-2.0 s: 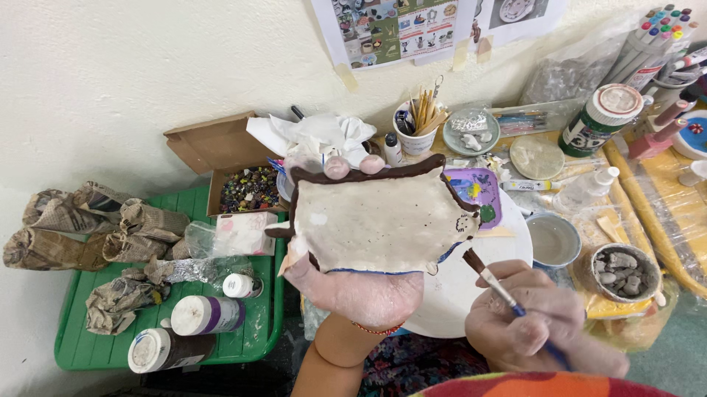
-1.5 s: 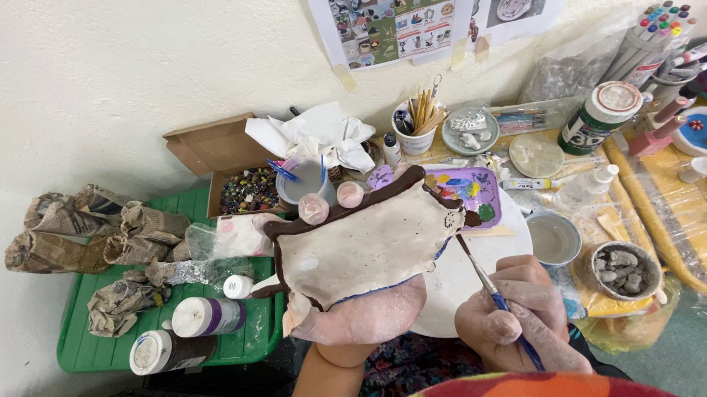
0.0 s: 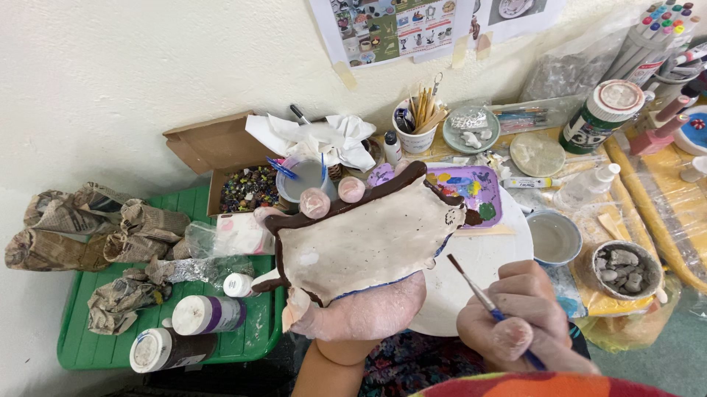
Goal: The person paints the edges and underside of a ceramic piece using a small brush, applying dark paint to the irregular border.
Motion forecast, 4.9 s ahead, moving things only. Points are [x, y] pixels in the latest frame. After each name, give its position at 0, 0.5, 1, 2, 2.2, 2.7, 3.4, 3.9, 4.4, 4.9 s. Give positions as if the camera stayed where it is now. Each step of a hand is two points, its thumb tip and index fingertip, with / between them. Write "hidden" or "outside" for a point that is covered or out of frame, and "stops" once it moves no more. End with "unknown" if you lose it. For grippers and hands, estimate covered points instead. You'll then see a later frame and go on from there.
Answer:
blue-handled paintbrush: [499, 318] [519, 292] [511, 303] [504, 309] [498, 311] [498, 306] [512, 299] [508, 299] [521, 303] [518, 295]
left hand: [319, 249]/[380, 217] [315, 248]/[375, 207] [309, 249]/[369, 205] [277, 271]/[332, 196] [272, 269]/[324, 195] [268, 258]/[317, 186] [265, 257]/[291, 182] [271, 251]/[302, 182] [296, 246]/[337, 188] [288, 245]/[325, 183]
right hand: [514, 326]/[529, 312] [536, 300]/[563, 296] [523, 304]/[556, 303] [516, 303]/[550, 307] [507, 306]/[546, 312] [504, 300]/[539, 304] [530, 297]/[560, 303] [525, 298]/[554, 299] [538, 297]/[568, 302] [537, 289]/[564, 295]

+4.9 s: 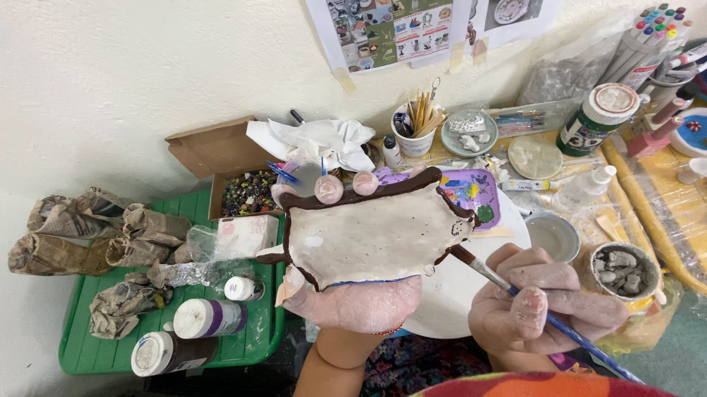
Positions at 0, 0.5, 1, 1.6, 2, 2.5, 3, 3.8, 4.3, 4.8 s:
blue-handled paintbrush: [518, 293] [517, 298] [510, 305] [501, 306] [505, 300] [501, 306] [500, 306] [505, 301] [501, 304] [508, 293]
left hand: [292, 244]/[327, 184] [295, 243]/[333, 186] [313, 240]/[356, 193] [303, 242]/[343, 189] [334, 238]/[377, 211] [345, 240]/[386, 216] [360, 243]/[400, 225] [271, 292]/[299, 237] [300, 261]/[343, 215] [287, 274]/[331, 209]
right hand: [537, 287]/[563, 293] [535, 297]/[565, 300] [530, 296]/[558, 303] [519, 300]/[553, 306] [519, 298]/[556, 304] [517, 303]/[552, 306] [513, 296]/[554, 308] [516, 295]/[558, 304] [513, 294]/[557, 304] [528, 293]/[561, 300]

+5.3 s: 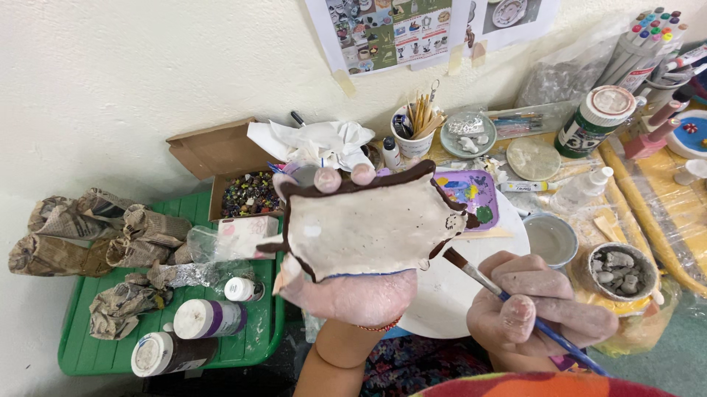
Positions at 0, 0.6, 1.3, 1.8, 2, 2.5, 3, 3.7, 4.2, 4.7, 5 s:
cream animal-shaped ceramic dish with brown edges: [366, 225] [371, 214] [380, 206] [403, 201] [404, 200] [407, 201] [401, 193] [393, 189] [394, 190] [398, 191] [403, 192]
blue-handled paintbrush: [508, 299] [496, 307] [493, 301] [503, 306] [492, 293] [492, 290] [469, 295] [472, 292] [481, 286] stops
left hand: [263, 275]/[295, 182] [282, 231]/[326, 165] [302, 198]/[339, 139] [333, 178]/[384, 134] [334, 180]/[383, 135] [342, 177]/[397, 147] [339, 175]/[387, 145] [330, 174]/[382, 139] [334, 172]/[383, 137] [338, 171]/[387, 140] [343, 173]/[391, 148]
right hand: [525, 292]/[557, 297] [497, 297]/[542, 305] [496, 290]/[533, 291] [515, 307]/[544, 298] [502, 287]/[530, 285] [502, 286]/[528, 283] [459, 286]/[474, 289] [458, 278]/[471, 274] [466, 278]/[481, 276] [467, 281]/[488, 274] [470, 277]/[489, 272]

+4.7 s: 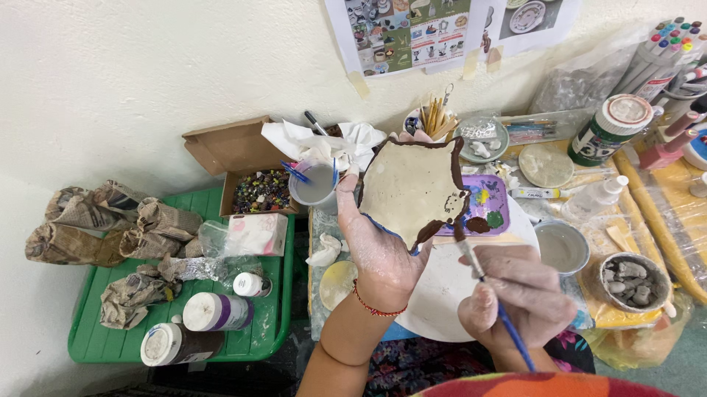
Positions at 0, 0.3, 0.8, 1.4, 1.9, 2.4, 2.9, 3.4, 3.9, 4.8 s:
cream animal-shaped ceramic dish with brown edges: [410, 191] [414, 192] [416, 193] [429, 197] [426, 197] [403, 201] [379, 209] [387, 215] stops
blue-handled paintbrush: [487, 289] [489, 287] [502, 288] [495, 299] [494, 297] [531, 295] [533, 274] [526, 234] [526, 246] [534, 254]
left hand: [351, 169]/[401, 141] [356, 171]/[404, 149] [359, 172]/[409, 153] [378, 169]/[432, 162] [375, 171]/[433, 158] [340, 178]/[386, 142] [305, 201]/[346, 149] [309, 200]/[354, 149] [306, 212]/[345, 159] [299, 221]/[344, 159]
right hand: [477, 280]/[498, 275] [479, 277]/[499, 273] [492, 292]/[527, 283] [497, 311]/[522, 304] [486, 306]/[515, 298] [546, 300]/[555, 292] [556, 270]/[534, 263] [556, 225]/[514, 247] [560, 235]/[520, 252] [563, 245]/[524, 265]

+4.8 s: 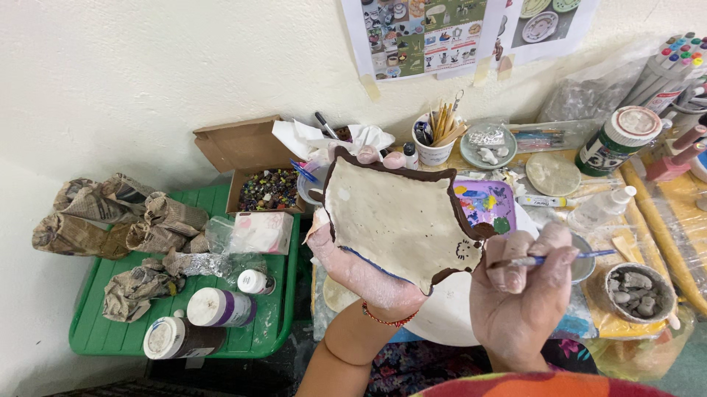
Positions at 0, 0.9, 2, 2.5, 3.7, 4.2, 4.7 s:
cream animal-shaped ceramic dish with brown edges: [397, 217] [408, 198] [432, 184] [430, 183] [433, 188] [433, 188] [427, 187]
blue-handled paintbrush: [544, 259] [555, 256] [531, 281] [479, 288] [530, 265] [535, 251] [522, 263]
left hand: [315, 218]/[360, 158] [347, 179]/[393, 141] [383, 167]/[415, 140] [381, 169]/[412, 139] [387, 169]/[427, 144] [387, 170]/[424, 144] [378, 170]/[405, 141]
right hand: [573, 251]/[533, 269] [577, 246]/[543, 267] [539, 288]/[568, 287] [461, 276]/[478, 269] [530, 274]/[561, 265] [542, 259]/[555, 242] [521, 270]/[556, 262]

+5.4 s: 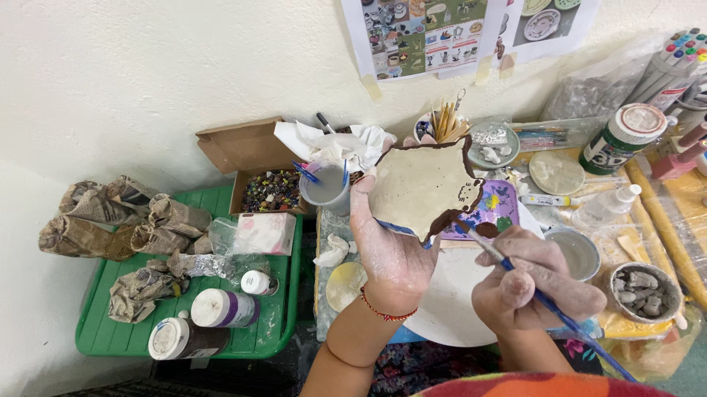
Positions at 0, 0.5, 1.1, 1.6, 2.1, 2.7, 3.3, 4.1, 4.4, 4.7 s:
blue-handled paintbrush: [515, 271] [528, 268] [537, 247] [536, 257] [535, 267] [526, 269] [523, 270] [513, 257] [500, 260] [483, 290]
left hand: [369, 173]/[406, 140] [366, 174]/[399, 138] [360, 177]/[386, 136] [358, 177]/[379, 133] [356, 178]/[381, 136] [355, 177]/[384, 136] [352, 179]/[373, 133] [379, 165]/[411, 135] [372, 165]/[399, 136] [369, 165]/[397, 133]
right hand: [518, 278]/[553, 279] [541, 265]/[559, 253] [535, 240]/[555, 230] [532, 252]/[567, 243] [529, 264]/[567, 256] [526, 265]/[631, 271] [522, 263]/[603, 258] [510, 255]/[524, 249] [496, 259]/[517, 249] [467, 271]/[482, 270]

